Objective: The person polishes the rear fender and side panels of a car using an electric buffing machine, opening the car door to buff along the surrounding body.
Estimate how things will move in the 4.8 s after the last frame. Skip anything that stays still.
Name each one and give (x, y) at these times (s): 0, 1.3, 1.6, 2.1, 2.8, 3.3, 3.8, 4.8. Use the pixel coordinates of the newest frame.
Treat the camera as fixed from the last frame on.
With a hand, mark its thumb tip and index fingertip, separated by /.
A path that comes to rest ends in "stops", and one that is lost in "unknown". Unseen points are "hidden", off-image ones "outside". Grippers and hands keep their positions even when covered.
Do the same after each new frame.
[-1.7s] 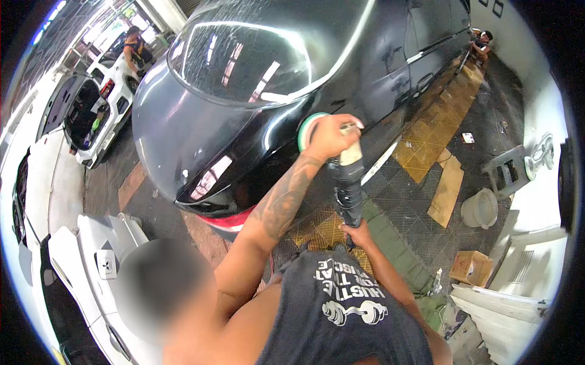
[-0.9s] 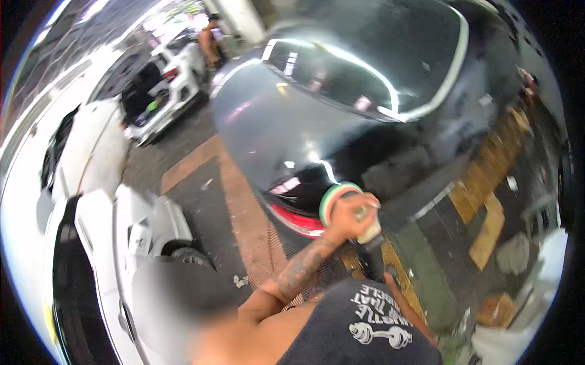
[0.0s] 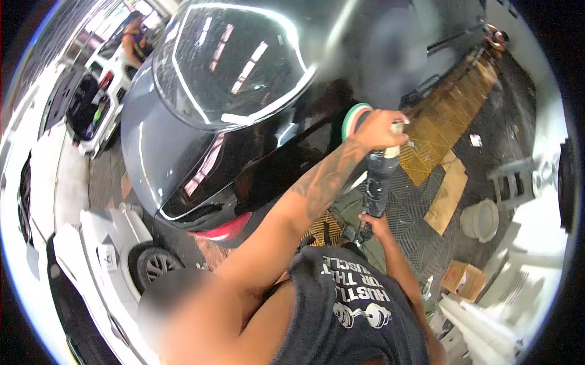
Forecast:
black electric buffing machine with green pad: (380, 166) (269, 249) (315, 222) (326, 214) (284, 236) (341, 184) (261, 208) (304, 183)
left hand: (404, 139)/(404, 124) (247, 244)/(246, 235) (319, 204)/(321, 194) (339, 192)/(341, 182) (278, 224)/(279, 216) (348, 145)/(349, 135) (220, 181)/(221, 171) (283, 138)/(287, 129)
right hand: (359, 215)/(363, 213) (292, 268)/(296, 257) (316, 259)/(322, 245) (319, 252)/(321, 242) (290, 265)/(299, 249) (336, 230)/(349, 222) (317, 241)/(323, 229) (324, 237)/(343, 222)

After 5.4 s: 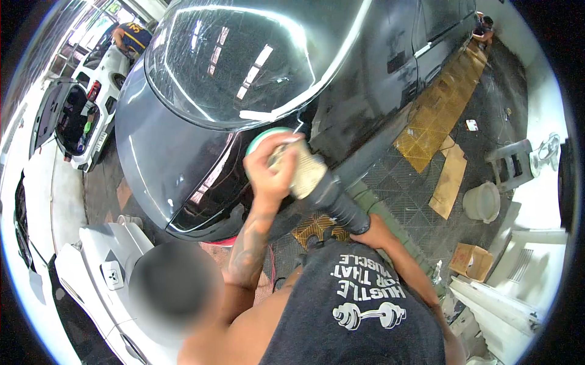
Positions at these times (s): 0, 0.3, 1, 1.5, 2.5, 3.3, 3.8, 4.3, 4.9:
black electric buffing machine with green pad: (320, 190) (362, 179) (316, 226) (398, 165) (299, 240) (407, 155) (409, 140) (342, 203) (335, 229)
left hand: (295, 149)/(296, 139) (376, 137)/(376, 128) (308, 210)/(310, 198) (423, 131)/(420, 120) (278, 232)/(276, 222) (425, 124)/(425, 117) (433, 111)/(431, 104) (328, 199)/(321, 186) (276, 237)/(267, 219)
right hand: (350, 240)/(359, 228) (355, 238)/(362, 225) (338, 248)/(342, 239) (381, 214)/(382, 207) (327, 258)/(325, 247) (404, 198)/(401, 188) (407, 187)/(404, 180) (389, 220)/(374, 210) (373, 236)/(353, 223)

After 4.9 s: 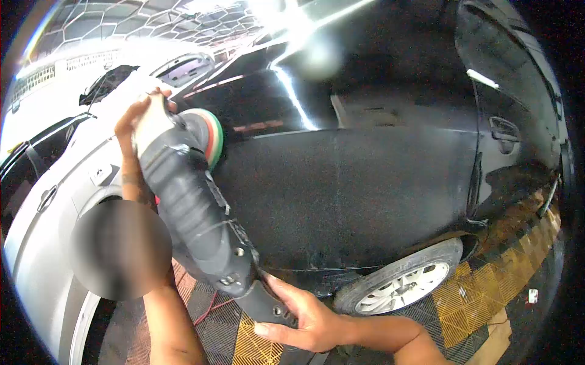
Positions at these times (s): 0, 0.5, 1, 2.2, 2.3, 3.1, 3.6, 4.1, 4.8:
black electric buffing machine with green pad: (194, 208) (224, 181) (304, 163) (197, 173) (200, 175) (338, 147) (344, 145) (262, 147) (198, 171)
left hand: (140, 101)/(158, 89) (190, 64)/(209, 52) (278, 41)/(289, 36) (164, 65)/(184, 58) (167, 65)/(185, 55) (307, 11)/(320, 12) (324, 21)/(327, 12) (245, 21)/(259, 17) (168, 64)/(187, 57)
right hand: (257, 331)/(252, 276) (275, 323)/(268, 277) (344, 303)/(363, 226) (238, 284)/(265, 207) (240, 286)/(267, 207) (364, 292)/(386, 203) (361, 288)/(382, 201) (285, 288)/(319, 198) (234, 292)/(259, 210)

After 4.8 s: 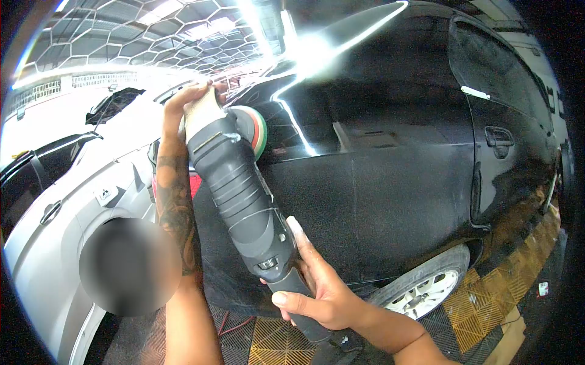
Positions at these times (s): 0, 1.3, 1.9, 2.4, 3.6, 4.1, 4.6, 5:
black electric buffing machine with green pad: (236, 190) (413, 186) (256, 205) (308, 164) (327, 153) (255, 178) (333, 200) (422, 191)
left hand: (200, 87)/(216, 82) (395, 65)/(401, 66) (216, 91)/(231, 86) (270, 56)/(283, 48) (304, 43)/(311, 45) (214, 77)/(232, 71) (285, 72)/(296, 71) (396, 70)/(402, 70)
right hand: (278, 299)/(293, 226) (434, 295)/(425, 251) (301, 313)/(312, 240) (351, 284)/(358, 206) (361, 271)/(371, 196) (301, 290)/(314, 211) (377, 313)/(375, 241) (440, 292)/(432, 239)

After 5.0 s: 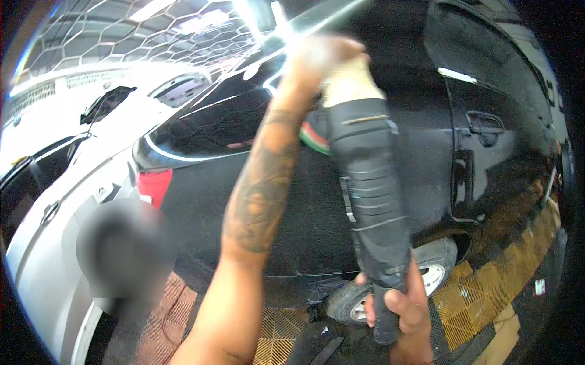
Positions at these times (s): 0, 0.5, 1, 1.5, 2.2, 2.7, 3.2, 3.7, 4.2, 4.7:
black electric buffing machine with green pad: (367, 182) (295, 196) (195, 200) (141, 220) (207, 214) (188, 219) (216, 222) (199, 221) (274, 211) (280, 213)
left hand: (342, 53)/(353, 52) (271, 66)/(286, 66) (164, 108)/(177, 97) (105, 162)/(114, 152) (176, 109)/(194, 98) (153, 118)/(168, 109) (188, 107)/(205, 102) (169, 113)/(183, 107) (257, 77)/(273, 77) (259, 75)/(270, 75)
right hand: (382, 298)/(389, 235) (316, 307)/(341, 245) (216, 290)/(241, 233) (165, 278)/(178, 231) (245, 310)/(269, 250) (227, 302)/(246, 245) (250, 318)/(274, 261) (236, 310)/(257, 253) (297, 321)/(318, 259) (296, 323)/(326, 257)

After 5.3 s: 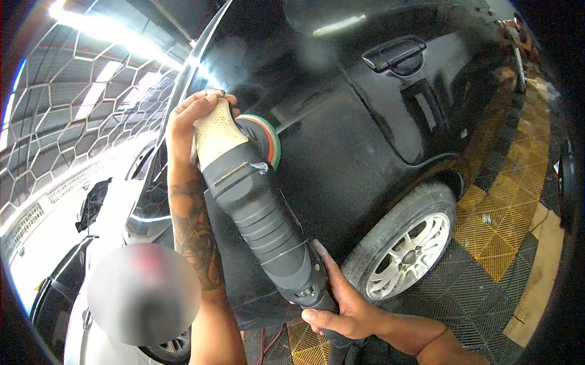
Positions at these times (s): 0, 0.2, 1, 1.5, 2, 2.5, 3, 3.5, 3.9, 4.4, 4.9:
black electric buffing machine with green pad: (258, 216) (239, 226) (174, 266) (154, 282) (152, 289) (163, 276) (197, 253) (257, 207) (204, 240) (159, 274) (148, 285)
right hand: (306, 314)/(313, 254) (292, 320)/(299, 259) (221, 332)/(229, 280) (193, 334)/(198, 290) (188, 334)/(191, 293) (206, 335)/(212, 285) (250, 329)/(263, 269) (305, 304)/(321, 234) (250, 322)/(262, 262) (206, 329)/(205, 281) (184, 334)/(182, 291)

